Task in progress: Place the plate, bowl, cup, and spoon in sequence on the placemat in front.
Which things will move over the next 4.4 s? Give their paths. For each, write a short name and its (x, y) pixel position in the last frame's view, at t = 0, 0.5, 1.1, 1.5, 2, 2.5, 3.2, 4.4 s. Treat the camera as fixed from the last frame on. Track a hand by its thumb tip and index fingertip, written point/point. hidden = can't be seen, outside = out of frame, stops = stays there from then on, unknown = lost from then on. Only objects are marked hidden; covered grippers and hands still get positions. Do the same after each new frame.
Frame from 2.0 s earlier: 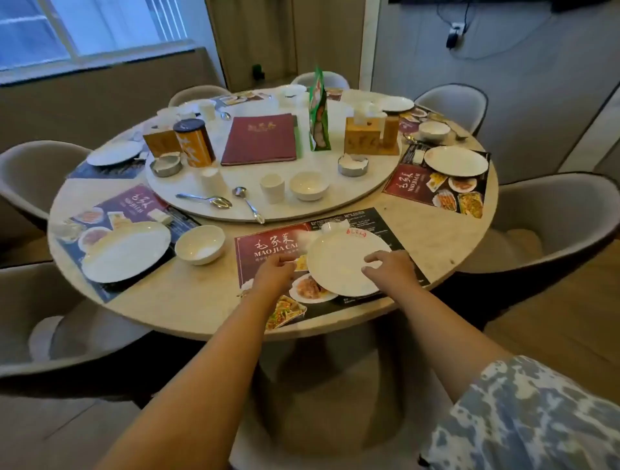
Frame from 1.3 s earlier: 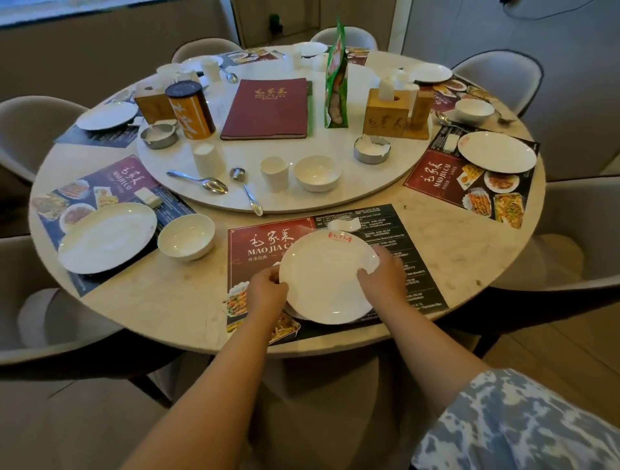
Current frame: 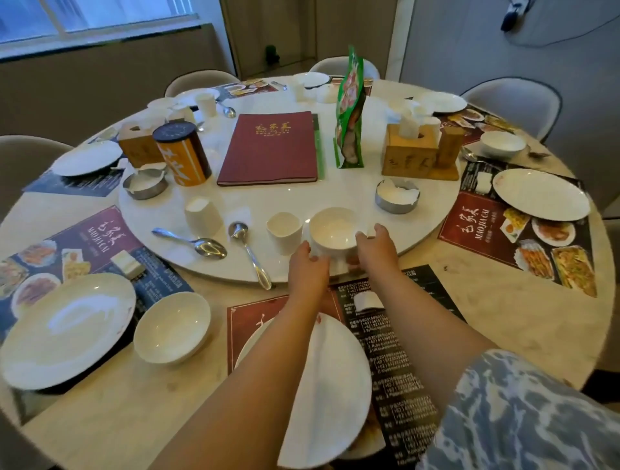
small white bowl: (336, 232) (373, 271) (408, 354) (405, 355) (419, 352) stops
small white cup: (285, 233) (285, 233) (285, 233) (285, 233) (285, 233) (297, 234) (427, 276) (424, 280)
left hand: (323, 257)/(322, 244) (341, 273)/(326, 256) (386, 373)/(379, 340) (353, 355)/(355, 328) (256, 254)/(254, 232) (266, 243)/(276, 223) (403, 280)/(412, 260) (225, 278)/(234, 261)
right hand: (360, 233)/(375, 222) (402, 280)/(408, 263) (451, 365)/(449, 338) (435, 351)/(448, 321) (295, 263)/(312, 232) (287, 246)/(309, 220) (411, 282)/(445, 265) (258, 266)/(253, 256)

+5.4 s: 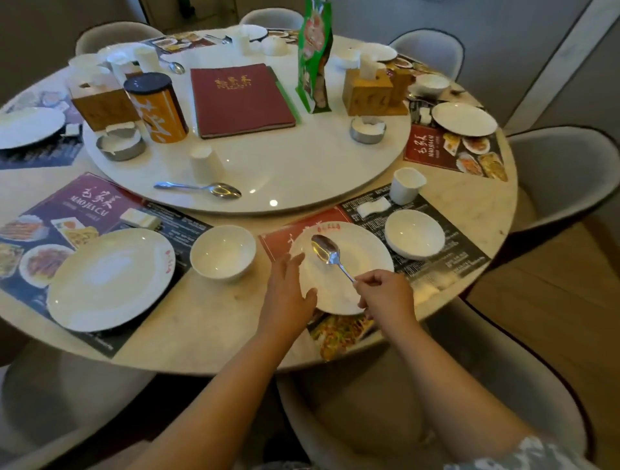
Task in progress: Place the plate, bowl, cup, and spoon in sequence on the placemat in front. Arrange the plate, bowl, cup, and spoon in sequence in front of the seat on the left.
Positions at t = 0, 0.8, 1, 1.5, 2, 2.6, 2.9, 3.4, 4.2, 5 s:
metal spoon: (338, 264) (354, 287) stops
white plate with red logo: (110, 278) (110, 278) (110, 278) (110, 278) (118, 281) (49, 245) (46, 234) stops
small white bowl: (223, 252) (223, 252) (223, 252) (223, 252) (223, 252) (223, 252) (223, 252) (223, 252) (225, 254) (115, 265)
left hand: (314, 290)/(301, 253) (315, 310)/(297, 276) (272, 309)/(269, 283) (98, 300)/(105, 282) (52, 300)/(54, 268) outside outside (15, 250)/(19, 231) (194, 258)/(199, 237) (77, 272)/(79, 252)
right hand: (359, 284)/(356, 285) (370, 317)/(372, 312) (325, 317)/(324, 315) (176, 302)/(169, 301) (156, 305)/(163, 283) (101, 246)/(99, 230) (101, 235)/(93, 220) (104, 240)/(99, 232) (234, 269)/(239, 243) (133, 273)/(135, 246)

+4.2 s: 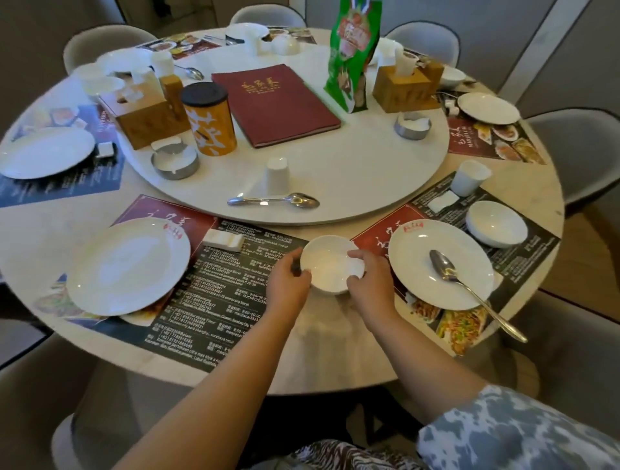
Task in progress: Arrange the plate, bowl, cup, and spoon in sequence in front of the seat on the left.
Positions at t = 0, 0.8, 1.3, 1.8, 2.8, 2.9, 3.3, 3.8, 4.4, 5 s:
small white bowl: (332, 264) (226, 289) (232, 290) stops
small white cup: (277, 175) (277, 175) (277, 175) (275, 168) (277, 233) (278, 233) (280, 235) stops
metal spoon: (276, 200) (276, 200) (276, 200) (276, 200) (276, 200) (276, 200) (276, 200) (283, 200) (214, 229) (100, 295)
left hand: (307, 271)/(301, 249) (194, 302)/(187, 281) (222, 213)/(228, 199) (248, 180)/(254, 167) (240, 222)/(249, 212) (242, 222)/(252, 212) (245, 209)/(254, 203) (261, 200)/(262, 198) (187, 246)/(192, 245) (80, 334)/(79, 325)
right hand: (351, 278)/(349, 251) (251, 295)/(246, 267) (266, 212)/(264, 194) (270, 173)/(271, 149) (273, 251)/(285, 221) (271, 250)/(284, 222) (277, 257)/(287, 221) (294, 256)/(297, 226) (285, 303)/(293, 282) (150, 351)/(125, 347)

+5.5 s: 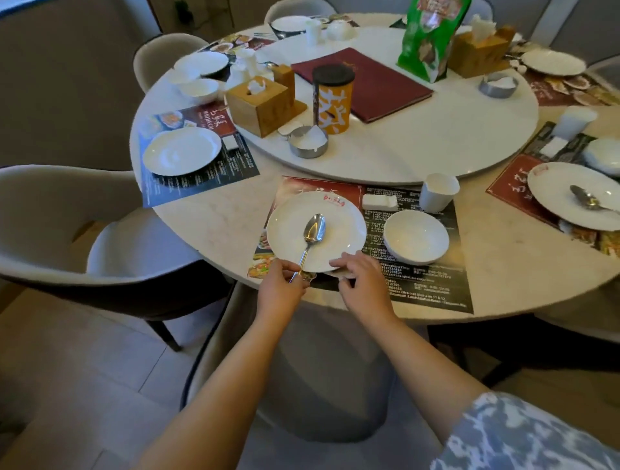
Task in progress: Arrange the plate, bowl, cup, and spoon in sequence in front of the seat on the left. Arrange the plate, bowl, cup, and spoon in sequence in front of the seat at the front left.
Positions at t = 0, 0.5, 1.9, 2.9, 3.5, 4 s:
white plate with red logo: (181, 151) (181, 151) (173, 149) (182, 133) stops
left hand: (297, 277)/(298, 269) (280, 267)/(284, 262) (130, 152)/(135, 146) (147, 121)/(154, 117) (172, 89)/(174, 89) (178, 83)/(178, 81)
right hand: (344, 279)/(331, 261) (329, 274)/(313, 263) (179, 161)/(174, 151) (194, 125)/(191, 119) (197, 85)/(207, 77) (203, 89)/(215, 81)

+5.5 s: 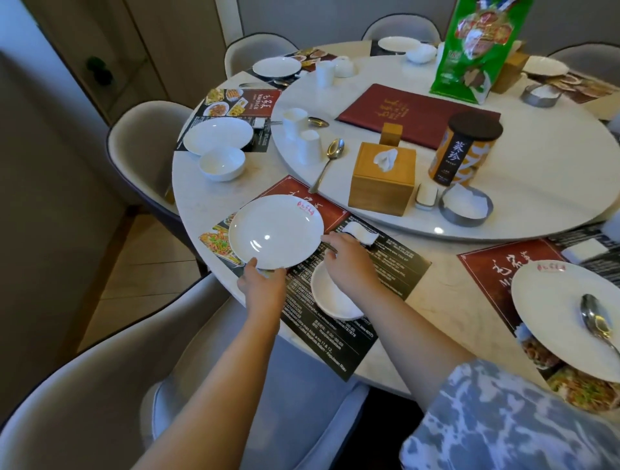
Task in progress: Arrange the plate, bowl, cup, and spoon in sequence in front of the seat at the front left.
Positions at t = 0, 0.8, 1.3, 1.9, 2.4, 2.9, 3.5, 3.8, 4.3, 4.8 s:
small white cup: (309, 146) (309, 146) (307, 143) (307, 140) (326, 190) (394, 239) (397, 248) (403, 251) stops
left hand: (282, 265)/(254, 256) (253, 245)/(249, 234) (284, 140)/(290, 145) (282, 144)/(285, 141) (305, 176)/(314, 181) (374, 217)/(381, 203) (365, 222)/(379, 216) (320, 200)/(327, 196) (310, 183)/(304, 175) (296, 178)/(297, 190)
right hand: (330, 248)/(322, 234) (313, 221)/(306, 212) (302, 149)/(311, 124) (298, 141)/(315, 115) (321, 202)/(341, 173) (384, 252)/(408, 226) (386, 256)/(415, 221) (353, 219)/(346, 204) (316, 192)/(323, 166) (323, 189)/(324, 170)

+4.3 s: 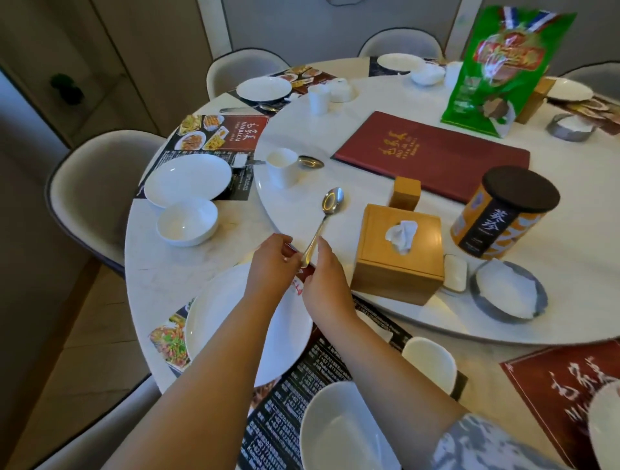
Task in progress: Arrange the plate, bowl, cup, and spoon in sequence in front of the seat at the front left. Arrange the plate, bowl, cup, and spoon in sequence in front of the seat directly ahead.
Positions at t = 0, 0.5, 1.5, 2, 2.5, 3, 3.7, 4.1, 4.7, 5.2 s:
metal spoon: (323, 223) (310, 230) (258, 353) (267, 352) (249, 362) (254, 367) stops
left hand: (300, 255)/(292, 241) (281, 252)/(282, 265) (180, 386)/(189, 344) (171, 375)/(189, 346) (110, 387)/(137, 372) (27, 370)/(50, 358) (7, 255)/(16, 249) (70, 187)/(80, 184) (149, 145)/(156, 144) (175, 154)/(193, 153)
right hand: (308, 272)/(316, 235) (317, 270)/(318, 241) (249, 396)/(241, 392) (250, 395)/(247, 389) (196, 446)/(195, 432) (80, 431)/(71, 419) (30, 292)/(24, 283) (96, 218)/(94, 210) (148, 203)/(159, 207) (160, 198)/(170, 204)

